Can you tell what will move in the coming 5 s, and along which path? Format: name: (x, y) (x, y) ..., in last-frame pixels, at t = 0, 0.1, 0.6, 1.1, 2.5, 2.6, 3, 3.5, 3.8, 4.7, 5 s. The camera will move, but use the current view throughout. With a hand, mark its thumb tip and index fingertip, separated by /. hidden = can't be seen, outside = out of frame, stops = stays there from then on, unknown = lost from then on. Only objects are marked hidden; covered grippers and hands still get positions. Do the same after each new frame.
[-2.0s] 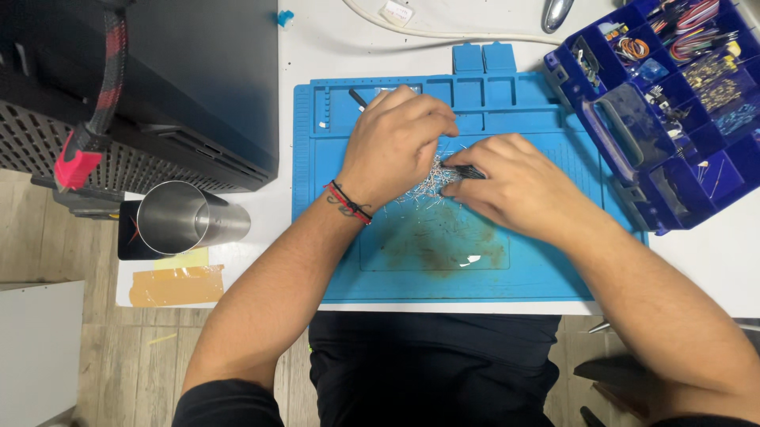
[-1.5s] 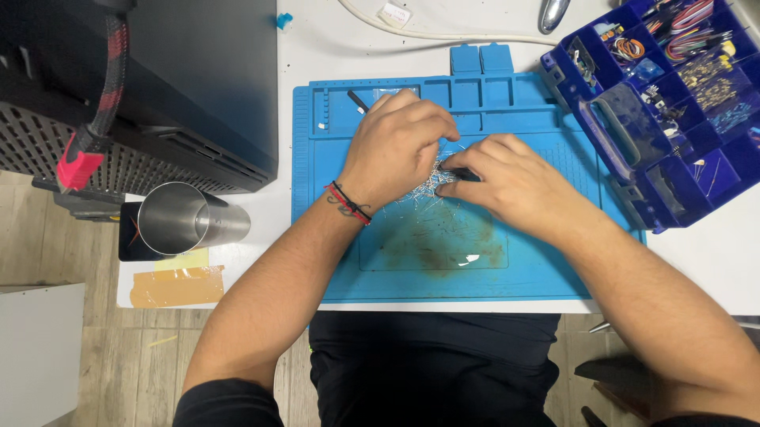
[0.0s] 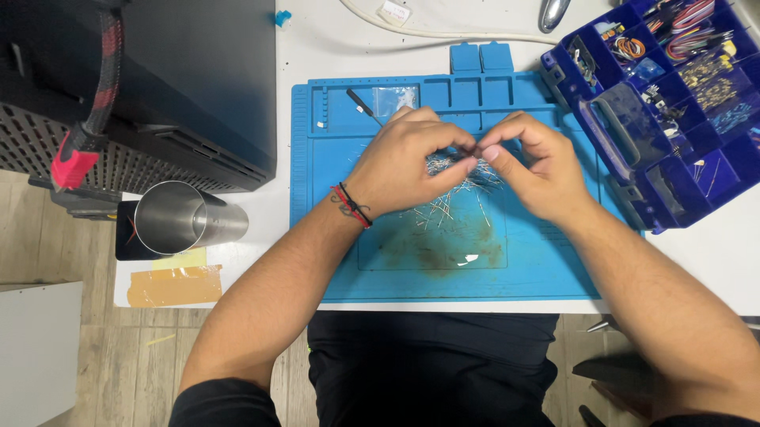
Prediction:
left hand: (462, 159)/(473, 151) (466, 156)/(473, 150) (469, 151)/(473, 146) (476, 147)/(482, 143) (474, 148)/(480, 151) (473, 149)/(479, 153) (482, 157)/(485, 150) (477, 149)/(488, 141) (482, 151)/(489, 145) stops
right hand: (484, 152)/(482, 145) (486, 148)/(484, 143) (482, 148)/(484, 144) (487, 151)/(489, 148) (489, 149)/(490, 147) (491, 147)/(490, 148) (492, 147)/(493, 147) (476, 166)/(511, 132) (476, 155)/(497, 141) (484, 149)/(494, 146) (493, 149)/(496, 150)

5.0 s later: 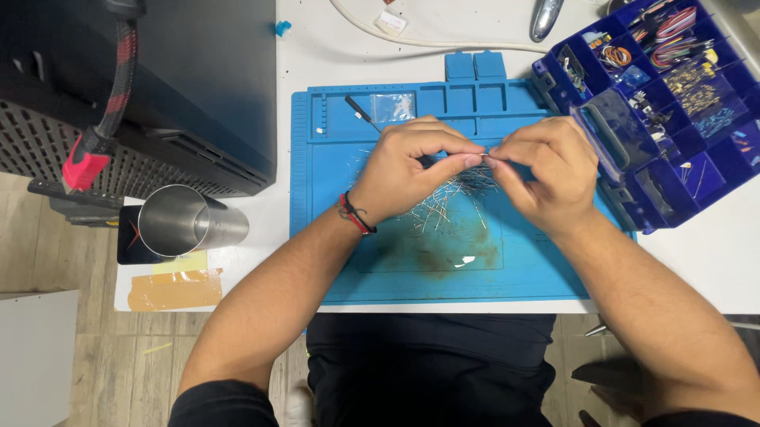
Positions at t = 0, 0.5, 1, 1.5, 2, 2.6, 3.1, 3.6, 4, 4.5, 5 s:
small resistor with wire leads: (486, 155) (487, 160) (488, 163) (488, 166) (489, 165) (490, 160) (506, 150) hidden hidden hidden hidden
right hand: (489, 154)/(493, 155) (487, 164)/(491, 160) (488, 163)/(491, 161) (488, 161)/(494, 163) (487, 161)/(496, 163) (499, 158)/(503, 157) (534, 141)/(526, 147) outside (754, 66)/(750, 46) (717, 76)/(730, 29) (733, 51)/(757, 13)

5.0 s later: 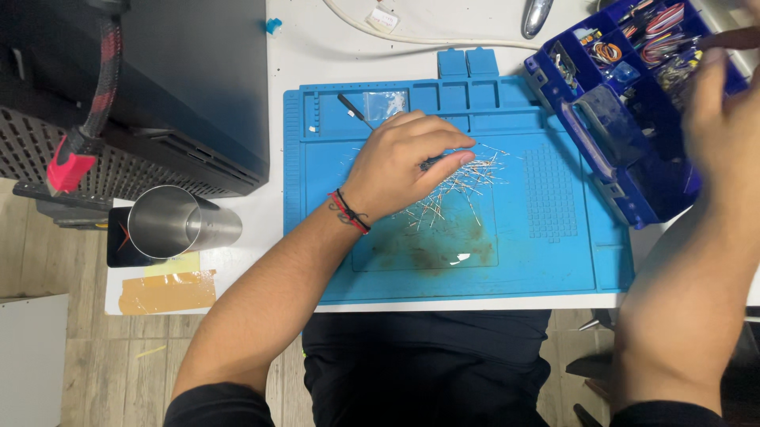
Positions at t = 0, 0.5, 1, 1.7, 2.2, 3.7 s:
small electronic component with wire legs: hidden hidden hidden hidden (469, 151) (483, 167)
left hand: (468, 157)/(470, 147) (456, 158)/(462, 149) (451, 175)/(451, 169) (452, 171)/(451, 153) (462, 154)/(459, 151) (474, 163)/(473, 164)
right hand: (717, 48)/(739, 10) (482, 152)/(492, 158) (477, 152)/(491, 154) (484, 141)/(499, 145) (476, 152)/(481, 144) (483, 161)/(493, 164)

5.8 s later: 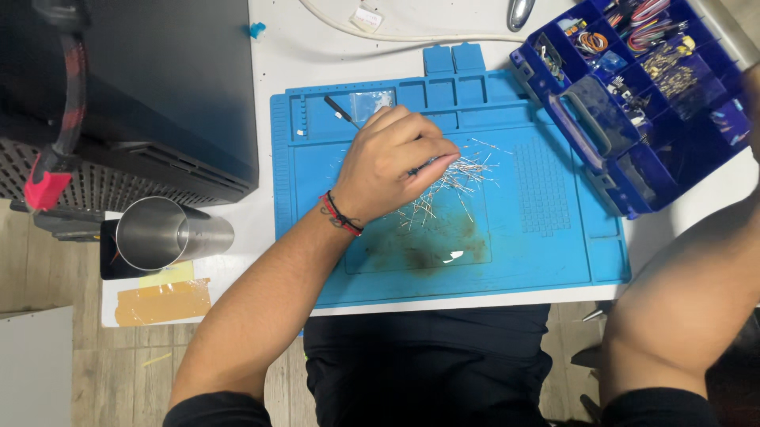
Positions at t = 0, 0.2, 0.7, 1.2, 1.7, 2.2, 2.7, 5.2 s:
left hand: (456, 156)/(454, 158) (454, 156)/(452, 158) (456, 156)/(452, 157) (432, 165)/(434, 164) (427, 162)/(430, 156) (416, 161)/(426, 151) (419, 151)/(430, 145) (396, 131)/(420, 127)
right hand: (739, 74)/(735, 82) (705, 95)/(709, 86) (748, 37)/(724, 69) (467, 176)/(459, 157) (467, 161)/(464, 151) (458, 163)/(464, 157) (460, 156)/(471, 154) unknown

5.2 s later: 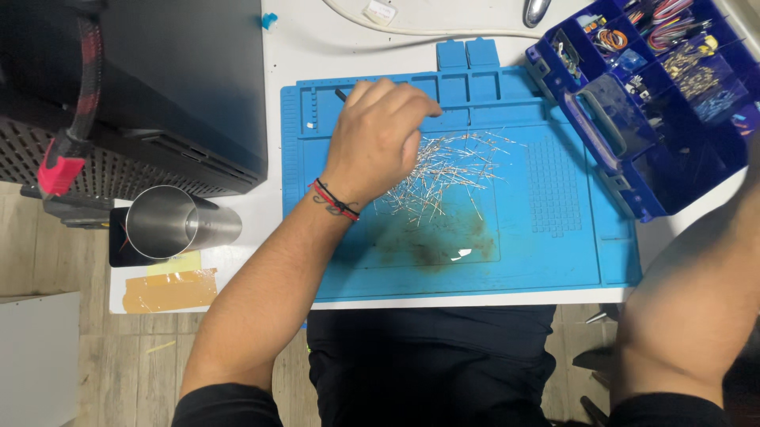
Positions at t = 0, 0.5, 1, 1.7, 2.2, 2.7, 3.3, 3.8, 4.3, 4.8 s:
small blue component with wire legs: hidden hidden hidden hidden hidden hidden hidden (446, 153) (465, 152) (473, 147)
left hand: (409, 124)/(434, 121) (410, 166)/(401, 155) (418, 147)/(409, 155) (414, 162)/(413, 160) (413, 176)/(417, 164) (417, 165)/(420, 162) (422, 165)/(423, 162) (434, 151)/(426, 156) (440, 151)/(435, 153) (463, 155)/(462, 140)

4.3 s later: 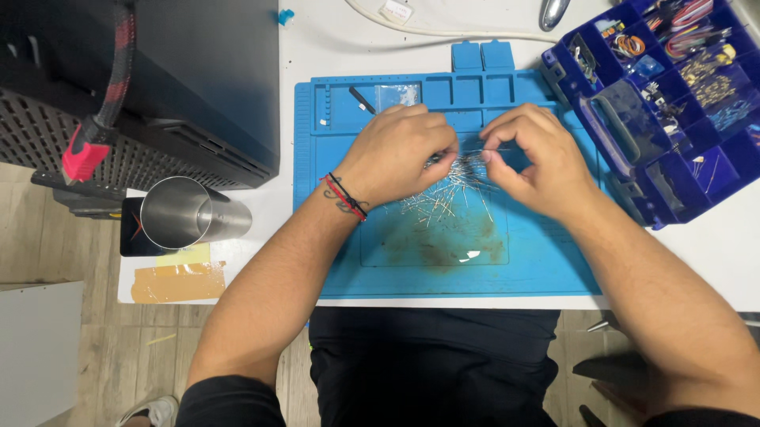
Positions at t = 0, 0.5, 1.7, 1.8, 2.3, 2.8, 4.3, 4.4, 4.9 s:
left hand: (452, 150)/(447, 152) (476, 155)/(476, 140) (481, 153)/(479, 138) (479, 151)/(475, 138) (473, 151)/(471, 136) (468, 149)/(464, 134) (476, 149)/(478, 143) (473, 143)/(479, 139) (466, 139)/(470, 138)
right hand: (481, 149)/(490, 149) (488, 143)/(493, 146) (580, 123)/(600, 136) (700, 90)/(723, 95) outside (522, 131)/(518, 128) (494, 151)/(493, 145) (495, 149)/(492, 138) (496, 138)/(498, 136)

